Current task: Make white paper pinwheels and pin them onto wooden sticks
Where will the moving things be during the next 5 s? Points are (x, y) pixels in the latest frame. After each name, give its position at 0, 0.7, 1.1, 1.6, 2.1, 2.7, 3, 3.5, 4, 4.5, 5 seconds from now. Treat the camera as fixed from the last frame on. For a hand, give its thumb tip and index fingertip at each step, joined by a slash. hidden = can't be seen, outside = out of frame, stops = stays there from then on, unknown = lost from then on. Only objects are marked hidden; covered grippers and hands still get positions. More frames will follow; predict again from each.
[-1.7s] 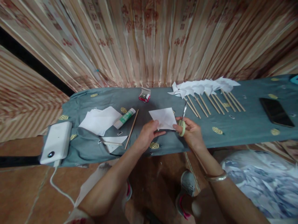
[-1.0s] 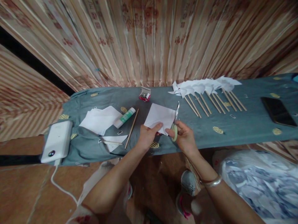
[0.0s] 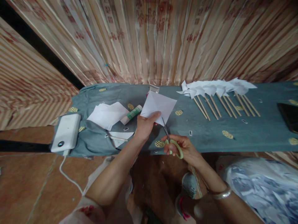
white paper square: (158, 108) (158, 108) (158, 109) (159, 109) (161, 110) (163, 111) (164, 112) (163, 111) (162, 110) (162, 112) (168, 112)
green-handled scissors: (169, 139) (169, 139) (169, 139) (170, 138) (171, 138) (171, 137) (171, 137) (172, 137) (171, 138) (187, 124) (186, 121)
left hand: (161, 113)/(158, 114) (162, 113)/(159, 115) (162, 113)/(158, 114) (160, 115)/(158, 115) (162, 117)/(160, 117) (164, 119)/(161, 119) (165, 120)/(162, 121) (164, 119)/(162, 120) (164, 118)/(161, 117) (167, 117)/(162, 114) (175, 123)/(171, 121)
right hand: (166, 146)/(162, 142) (166, 145)/(162, 142) (166, 145)/(163, 144) (165, 146)/(163, 142) (166, 145)/(164, 142) (166, 144)/(164, 142) (167, 143)/(165, 141) (166, 144)/(165, 141) (166, 146)/(164, 141) (176, 126)/(178, 122) (175, 124)/(178, 121)

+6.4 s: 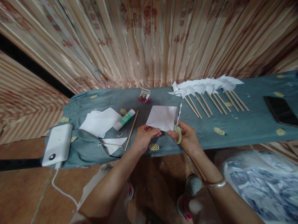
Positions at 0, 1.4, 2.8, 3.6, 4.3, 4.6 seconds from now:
white paper square: (162, 118) (156, 117) (156, 119) (151, 117) stops
green-handled scissors: (178, 126) (172, 128) (176, 123) (167, 147) stops
left hand: (163, 129)/(159, 131) (162, 123)/(159, 120) (155, 118)/(155, 115) (149, 117)/(152, 114) stops
right hand: (165, 134)/(170, 126) (160, 135)/(165, 126) (165, 127)/(168, 123) (163, 153)/(161, 152) stops

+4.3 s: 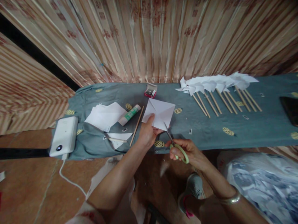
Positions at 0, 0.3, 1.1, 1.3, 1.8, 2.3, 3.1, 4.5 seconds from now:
white paper square: (159, 114) (158, 114) (159, 114) (160, 115) (160, 116) (161, 116) (161, 118) (151, 111)
green-handled scissors: (174, 144) (173, 144) (173, 144) (173, 143) (173, 143) (173, 142) (173, 142) (180, 146)
left hand: (155, 114)/(157, 109) (156, 114)/(156, 109) (156, 116)/(157, 110) (157, 116)/(158, 111) (158, 116)/(160, 114) (159, 117)/(159, 114) (159, 119)/(161, 117) (148, 112)/(149, 107)
right hand: (170, 149)/(167, 149) (169, 151)/(167, 149) (168, 151)/(167, 149) (169, 150)/(168, 149) (168, 149)/(168, 149) (168, 149)/(168, 148) (168, 149)/(168, 148) (177, 154)/(174, 150)

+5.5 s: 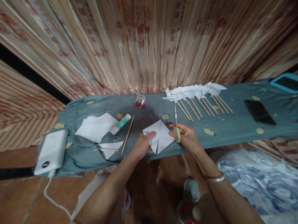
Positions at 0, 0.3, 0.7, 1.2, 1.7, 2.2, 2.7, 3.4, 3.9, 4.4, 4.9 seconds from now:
white paper square: (158, 136) (159, 129) (155, 125) (145, 123) (145, 124) (144, 123) (147, 123) (149, 124) (149, 124) (148, 124) (151, 126)
green-handled scissors: (176, 126) (177, 126) (176, 126) (166, 129) (165, 140) (162, 152) (162, 156) (162, 155) (163, 154) stops
left hand: (158, 132)/(158, 132) (149, 123)/(158, 127) (160, 130)/(157, 126) (147, 127)/(145, 123) (146, 129)/(145, 125) (146, 127)/(144, 122) (149, 128)/(148, 124) (150, 129)/(149, 125) (150, 129)/(149, 125) (150, 129)/(148, 125) (152, 130)/(151, 129)
right hand: (168, 133)/(169, 127) (169, 132)/(171, 127) (164, 129)/(169, 126) (157, 134)/(161, 131) (159, 142)/(160, 142) (158, 160)/(155, 154) (158, 163)/(155, 160) (158, 162)/(154, 158) stops

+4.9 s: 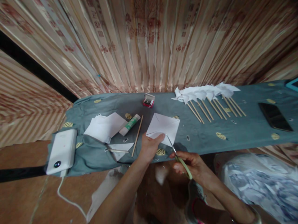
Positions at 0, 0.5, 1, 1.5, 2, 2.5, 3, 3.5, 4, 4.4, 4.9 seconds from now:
green-handled scissors: (178, 157) (178, 157) (179, 156) (179, 156) (179, 156) (189, 141) (190, 128) (192, 128) stops
left hand: (166, 134)/(164, 132) (168, 135)/(165, 132) (168, 136)/(165, 132) (169, 136)/(165, 133) (169, 136)/(165, 134) (163, 132)/(160, 128) (157, 135)/(154, 120) (166, 143)/(166, 134) stops
right hand: (172, 167)/(169, 160) (172, 166)/(169, 160) (173, 165)/(171, 161) (173, 165)/(171, 161) (172, 165)/(171, 160) (189, 148)/(192, 140) (191, 132)/(193, 127) (173, 126)/(176, 121) (175, 127)/(173, 122) (175, 126)/(168, 121) (166, 125)/(160, 119)

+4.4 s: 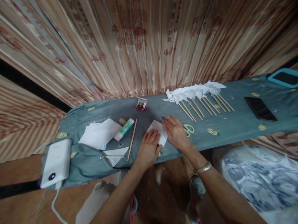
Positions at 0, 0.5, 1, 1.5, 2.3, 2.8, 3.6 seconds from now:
green and white glue stick: (124, 129) (124, 129) (124, 129) (124, 129) (124, 129) (125, 130) (159, 141)
left hand: (161, 145)/(161, 135) (161, 146)/(160, 135) (154, 148)/(152, 136) (154, 148)/(152, 136) (147, 146)/(145, 136) (122, 136)/(122, 130) (157, 148)/(156, 142)
right hand: (168, 127)/(161, 123) (159, 127)/(154, 121) (158, 141)/(162, 127) (168, 138)/(161, 131) (169, 138)/(161, 131) (167, 136)/(162, 128) (160, 143)/(157, 140)

